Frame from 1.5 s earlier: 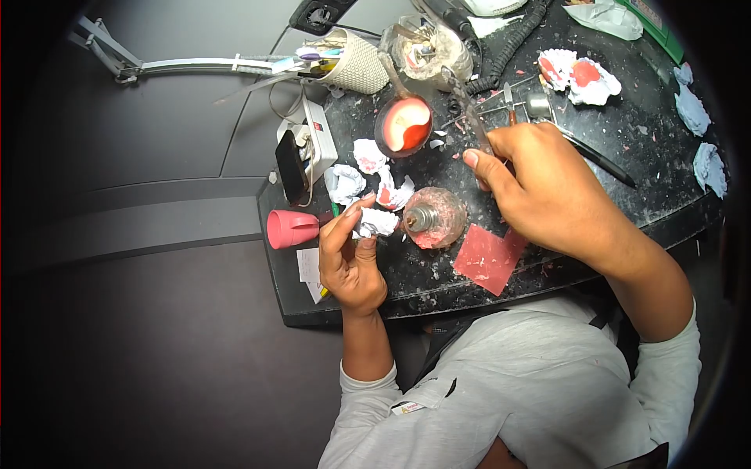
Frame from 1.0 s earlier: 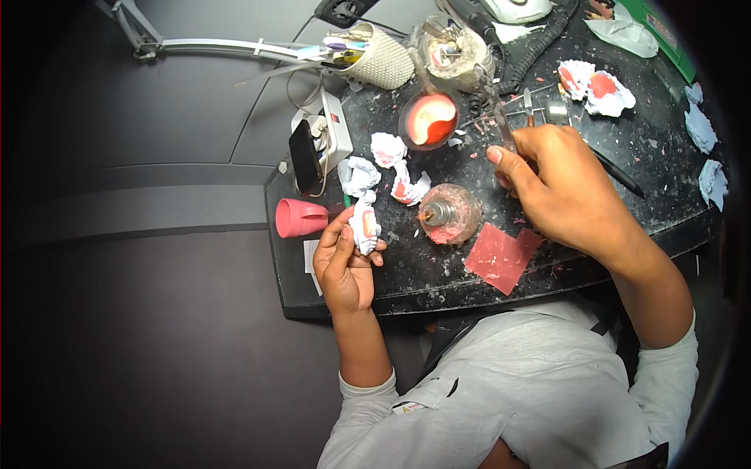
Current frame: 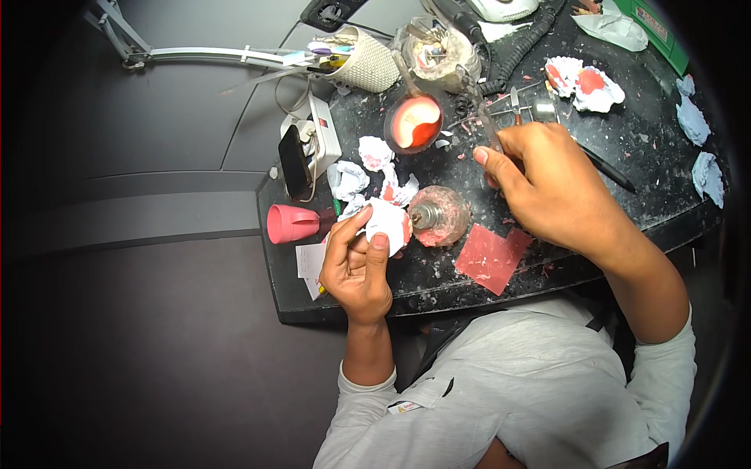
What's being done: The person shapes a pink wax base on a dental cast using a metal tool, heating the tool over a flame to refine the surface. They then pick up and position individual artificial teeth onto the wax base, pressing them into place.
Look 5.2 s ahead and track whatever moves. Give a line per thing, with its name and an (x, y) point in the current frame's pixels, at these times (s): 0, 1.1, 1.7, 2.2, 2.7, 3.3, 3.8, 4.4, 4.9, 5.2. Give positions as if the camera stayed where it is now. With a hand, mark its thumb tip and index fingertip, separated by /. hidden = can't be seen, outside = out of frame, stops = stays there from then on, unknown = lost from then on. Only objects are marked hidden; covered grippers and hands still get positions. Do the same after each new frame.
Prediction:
small white dental cast with pink wax and teeth: (388, 225) (361, 278) (335, 327) (326, 282) (299, 275) (296, 270) (298, 274) (337, 259) (367, 277) (367, 277)
metal wax knife: (489, 127) (492, 121) (495, 115) (496, 112) (502, 108) (503, 108) (504, 106) stops
left hand: (380, 234)/(366, 209) (333, 275)/(355, 248) (310, 322)/(340, 283) (311, 286)/(317, 248) (313, 281)/(288, 245) (310, 278)/(290, 252) (310, 282)/(288, 253) (361, 266)/(329, 258) (378, 247)/(373, 228) (385, 210)/(384, 190)
right hand: (485, 149)/(512, 172) (484, 146)/(509, 169) (479, 142)/(502, 170) (480, 139)/(501, 167) (485, 133)/(505, 163) (488, 132)/(509, 161) (487, 132)/(510, 160) (487, 131)/(509, 159) (486, 130)/(505, 156) (488, 125)/(505, 150)

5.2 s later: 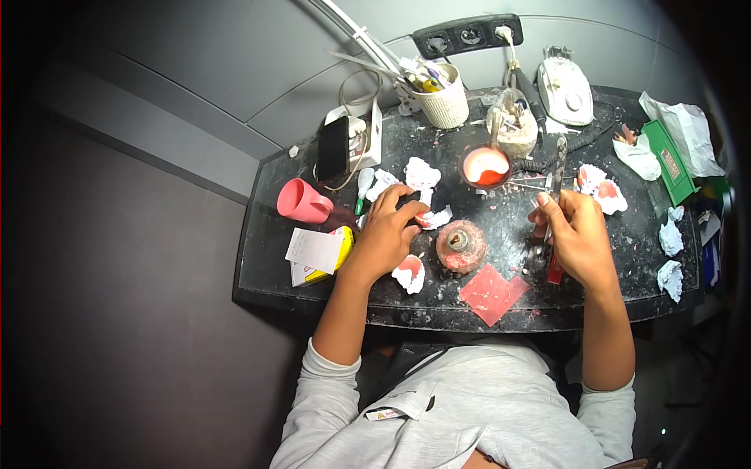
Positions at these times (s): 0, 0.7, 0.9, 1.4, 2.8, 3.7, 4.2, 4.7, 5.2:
horseshoe dental cast with pink wax and teeth: (431, 216) (389, 255) (390, 258) (390, 264) (426, 281) (429, 284) (425, 296) stops
metal wax knife: (557, 182) (570, 185) (573, 184) (590, 195) (504, 328) (500, 335) (501, 337) (504, 335) (505, 329)
left hand: (414, 226)/(422, 209) (400, 268)/(389, 251) (397, 271)/(387, 252) (400, 275)/(387, 261) (449, 307)/(423, 284) (450, 310)/(426, 285) (449, 315)/(427, 290) (448, 318)/(428, 292) (446, 311)/(428, 292)
right hand: (540, 193)/(541, 215) (546, 190)/(543, 215) (550, 187)/(545, 211) (561, 190)/(545, 194) (463, 329)/(464, 302) (460, 322)/(460, 301) (461, 318)/(460, 298) (464, 317)/(462, 297) (465, 314)/(463, 291)

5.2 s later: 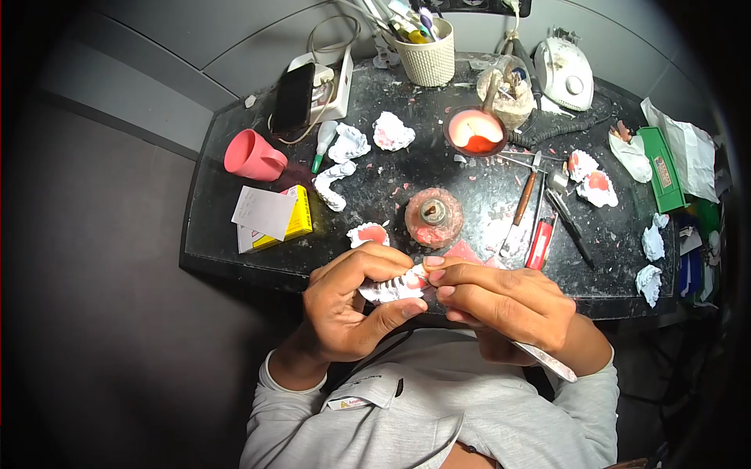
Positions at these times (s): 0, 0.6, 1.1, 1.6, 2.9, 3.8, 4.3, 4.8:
horseshoe dental cast with pink wax and teeth: (399, 285) (420, 266) (415, 265) (400, 295) (413, 309) (423, 250) (417, 239) (420, 258)
metal wax knife: (499, 333) (524, 311) (502, 320) (504, 325) (510, 317) (493, 326) stops
left hand: (423, 302)/(401, 277) (428, 296)/(404, 263) (428, 291)/(408, 255) (402, 345)/(402, 280) (434, 335)/(416, 295) (436, 264)/(411, 250) (426, 254)/(408, 246) (440, 269)/(413, 251)
right hand: (449, 310)/(451, 284) (467, 289)/(473, 265) (458, 296)/(456, 280) (446, 319)/(448, 296) (455, 309)/(455, 298) (444, 304)/(444, 280) (442, 297)/(445, 279) (456, 291)/(452, 279)

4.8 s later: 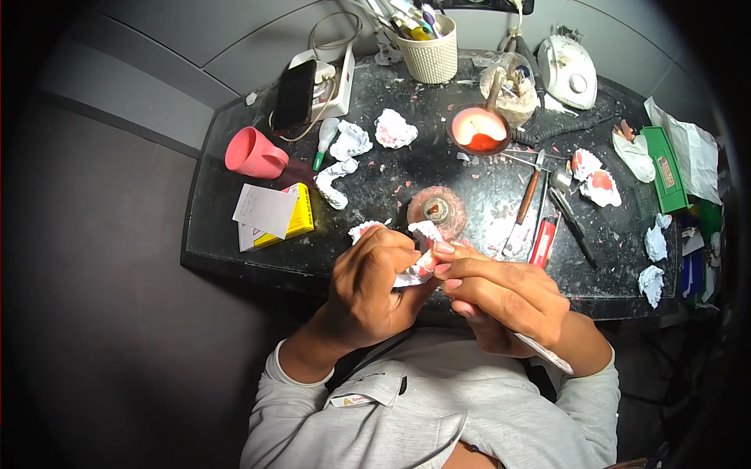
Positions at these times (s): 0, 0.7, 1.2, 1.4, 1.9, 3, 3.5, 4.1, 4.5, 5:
horseshoe dental cast with pink wax and teeth: (422, 258) (413, 271) (410, 271) (411, 272) (421, 267) (422, 255) (418, 266) (412, 267) stops
metal wax knife: (500, 324) (505, 321) (503, 316) (504, 313) (527, 307) (505, 323) (512, 321) (517, 311) stops
left hand: (443, 269)/(416, 251) (449, 292)/(417, 263) (445, 291)/(420, 260) (446, 292)/(420, 262) (447, 292)/(409, 259) (442, 276)/(413, 254) (439, 293)/(403, 258) (422, 293)/(402, 255) (427, 298)/(404, 256) (427, 300)/(404, 259)
right hand: (459, 292)/(455, 280) (456, 286)/(454, 271) (449, 290)/(447, 271) (451, 283)/(449, 266) (481, 289)/(483, 258) (461, 292)/(458, 277) (466, 288)/(463, 274) (471, 282)/(466, 268) (467, 289)/(465, 274) (466, 286)/(461, 275)

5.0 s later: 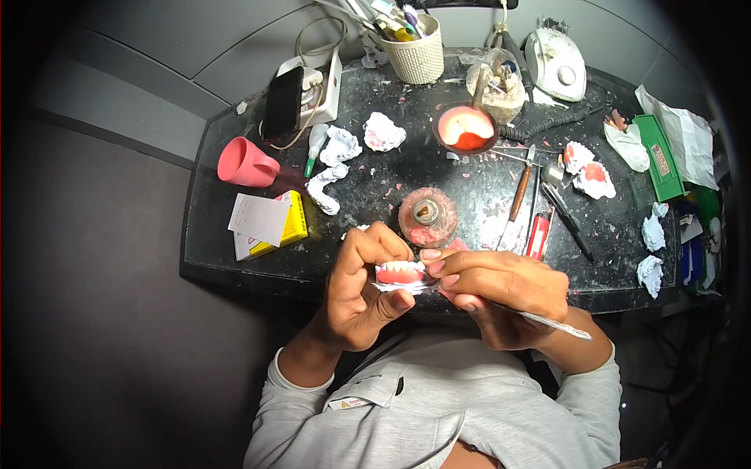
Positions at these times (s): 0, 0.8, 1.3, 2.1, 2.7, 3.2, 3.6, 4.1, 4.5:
horseshoe dental cast with pink wax and teeth: (401, 276) (399, 283) (397, 279) (333, 257) (341, 199) (387, 197) (408, 203) (408, 209) (352, 201)
metal wax knife: (512, 310) (533, 284) (487, 328) (552, 280) (624, 250) (627, 239) (620, 238) stops
left hand: (415, 304)/(393, 262) (434, 303)/(389, 272) (438, 286)/(388, 271) (316, 255)/(327, 220) (301, 186)/(361, 165) (398, 225)/(372, 158) (422, 234)/(394, 161) (424, 242)/(396, 169) (316, 201)/(356, 177)
right hand: (455, 288)/(450, 277) (474, 276)/(474, 255) (436, 312)/(432, 289) (533, 287)/(516, 250) (613, 248)/(588, 214) (610, 217)/(593, 198) (601, 214)/(589, 198) (598, 212)/(585, 196) (595, 209)/(582, 196)

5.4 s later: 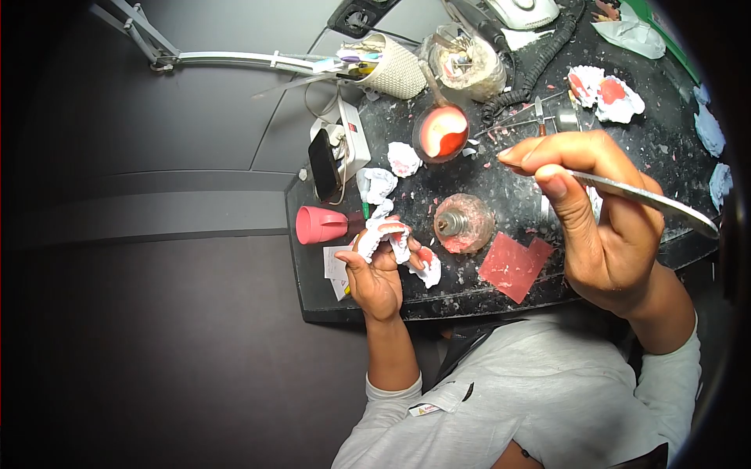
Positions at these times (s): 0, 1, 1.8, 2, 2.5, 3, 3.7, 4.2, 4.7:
horseshoe dental cast with pink wax and teeth: (386, 237) (412, 237) (375, 263) (373, 261) (406, 241) (420, 241) (381, 262) (378, 273) (376, 290)
metal wax knife: (608, 184) (608, 184) (599, 175) (598, 173) (601, 175) (606, 177) (595, 167) (590, 161) (580, 158)
left hand: (331, 252)/(391, 215) (375, 271)/(408, 214) (325, 285)/(368, 242) (325, 284)/(368, 242) (382, 266)/(393, 224) (400, 269)/(406, 224) (329, 278)/(368, 246) (322, 288)/(371, 254) (318, 291)/(368, 272)
right hand: (552, 170)/(538, 157) (547, 171)/(539, 160) (543, 163)/(528, 160) (542, 161)/(527, 158) (542, 159)/(529, 153) (542, 161)/(531, 152) (540, 156)/(527, 155) (533, 148)/(519, 149) (530, 145)/(514, 144)

